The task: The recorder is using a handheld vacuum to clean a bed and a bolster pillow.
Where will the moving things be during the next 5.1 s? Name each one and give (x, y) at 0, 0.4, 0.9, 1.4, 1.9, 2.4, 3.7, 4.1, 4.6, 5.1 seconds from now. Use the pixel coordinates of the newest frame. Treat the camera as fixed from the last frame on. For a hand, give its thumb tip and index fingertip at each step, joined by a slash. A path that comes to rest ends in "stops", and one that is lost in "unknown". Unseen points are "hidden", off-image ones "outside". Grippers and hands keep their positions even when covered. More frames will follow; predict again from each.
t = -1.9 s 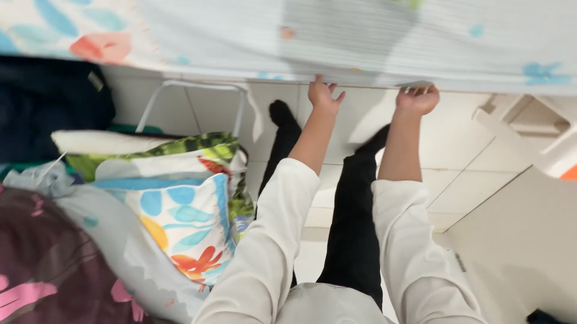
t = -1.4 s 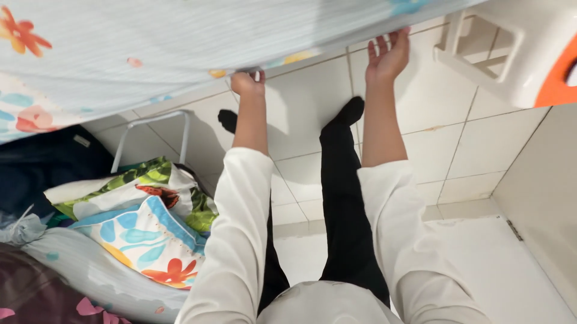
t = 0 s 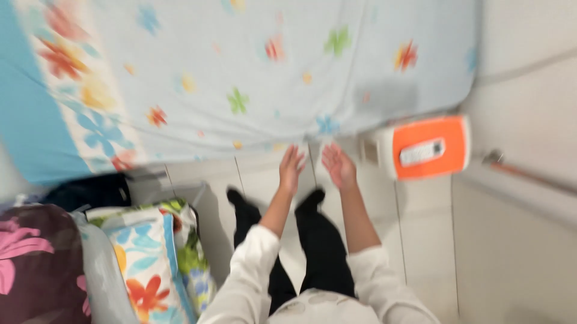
maroon bolster pillow with pink flowers: (38, 270) (38, 270) (38, 270) (38, 270) (38, 270) (114, 288) outside outside (2, 268) (141, 76)
white and gray handheld vacuum: hidden hidden outside outside outside outside outside outside (154, 238) (215, 99)
left hand: (295, 153)/(293, 145) (233, 198)/(226, 179) outside outside outside outside outside outside outside outside
right hand: (341, 150)/(332, 144) (334, 175)/(322, 163) (111, 284)/(115, 272) outside outside outside outside outside/(129, 323) (225, 269)/(225, 264) (244, 179)/(245, 179)

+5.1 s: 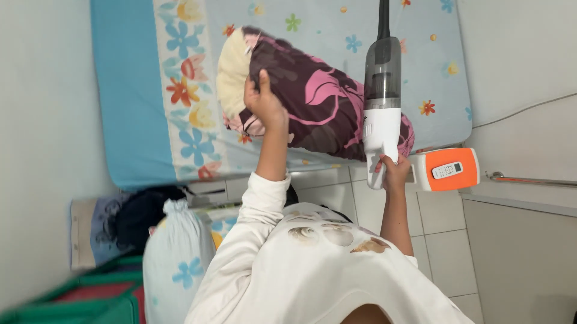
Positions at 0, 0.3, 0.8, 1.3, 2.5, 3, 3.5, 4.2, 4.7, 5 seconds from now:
maroon bolster pillow with pink flowers: (316, 101) (304, 99) (304, 116) (300, 113) stops
white and gray handheld vacuum: (382, 108) (327, 99) (269, 117) (263, 107) (221, 104) (239, 99) (268, 100) (323, 99) (363, 104) (388, 108)
left hand: (262, 74)/(261, 69) (252, 88)/(249, 87) (224, 128)/(220, 127) (258, 132)/(257, 128) (245, 135)/(242, 128) (265, 133)/(261, 125) (280, 135)/(279, 127) (308, 133)/(306, 125) (336, 135)/(335, 123) (361, 139)/(361, 123)
right hand: (380, 157)/(379, 157) (333, 142)/(334, 142) (281, 150)/(282, 150) (275, 137)/(275, 138) (239, 119)/(242, 123) (256, 116)/(259, 118) (279, 120)/(282, 121) (326, 123)/(330, 123) (364, 126)/(367, 127) (383, 130)/(387, 133)

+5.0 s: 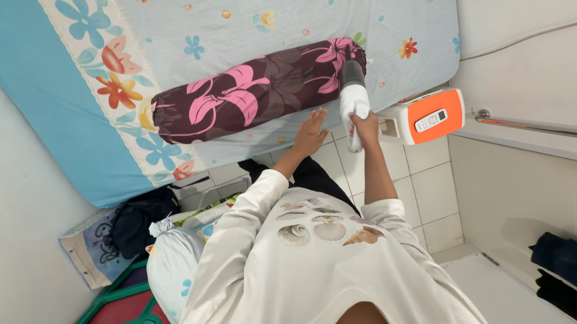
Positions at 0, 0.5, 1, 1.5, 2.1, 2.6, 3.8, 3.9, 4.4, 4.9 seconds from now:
white and gray handheld vacuum: (353, 90) (372, 100) (231, 121) (178, 158) (203, 145) (223, 138) (264, 128) (266, 128) (281, 126) (286, 125)
left hand: (328, 130)/(325, 110) (317, 137)/(313, 119) (237, 154)/(224, 140) (200, 182)/(188, 173) (220, 171)/(208, 159) (235, 170)/(224, 153) (262, 161)/(254, 144) (264, 159)/(256, 143) (269, 158)/(262, 142) (272, 158)/(265, 142)
right hand: (351, 115)/(356, 115) (364, 116)/(369, 116) (257, 153)/(260, 148) (200, 179)/(204, 173) (223, 165)/(227, 161) (239, 158)/(242, 154) (277, 152)/(281, 148) (278, 152)/(282, 148) (290, 150)/(294, 145) (294, 152)/(300, 147)

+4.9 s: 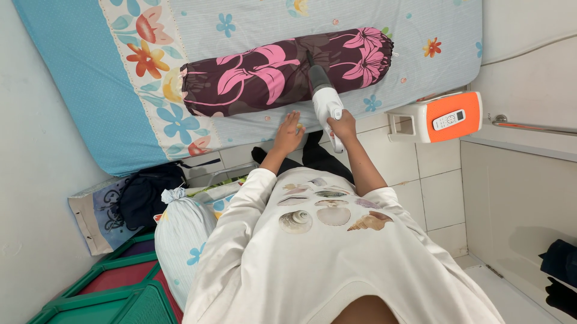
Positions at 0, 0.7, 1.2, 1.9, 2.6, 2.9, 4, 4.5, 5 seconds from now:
white and gray handheld vacuum: (325, 93) (353, 89) (377, 93) (389, 89) (394, 96) (358, 91) (218, 132) (247, 128) (271, 124)
left hand: (304, 128)/(298, 111) (315, 127)/(310, 109) (329, 126)/(326, 108) (325, 127)/(322, 109) (311, 128)/(305, 111) (289, 134)/(280, 118) (233, 157)/(221, 145) (255, 154)/(242, 141) (274, 153)/(264, 138)
right hand: (329, 120)/(334, 117) (353, 116)/(359, 114) (373, 119)/(379, 117) (381, 113)/(387, 113) (383, 111)/(390, 113) (348, 120)/(358, 116) (239, 157)/(241, 150) (267, 152)/(270, 145) (288, 150)/(292, 144)

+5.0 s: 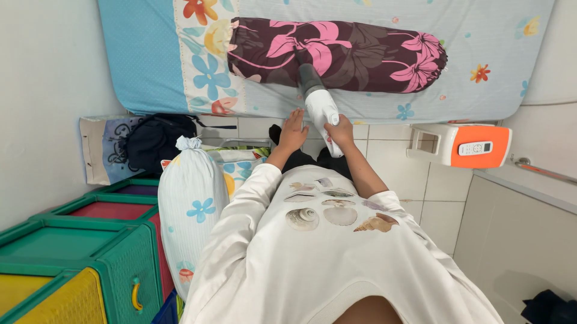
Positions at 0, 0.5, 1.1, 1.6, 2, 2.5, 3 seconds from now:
white and gray handheld vacuum: (316, 95) (353, 102) (389, 106) (421, 117) (435, 119) (430, 120) (413, 117)
left hand: (307, 127)/(302, 109) (325, 129)/(322, 111) (341, 133)/(340, 114) (360, 137)/(361, 119) (361, 137)/(361, 119) (350, 138)/(351, 119) (333, 143)/(331, 126)
right hand: (326, 125)/(330, 121) (357, 132)/(362, 129) (386, 136)/(392, 133) (412, 145)/(416, 145) (425, 144)/(427, 146) (418, 142)/(421, 142) (397, 139)/(400, 139)

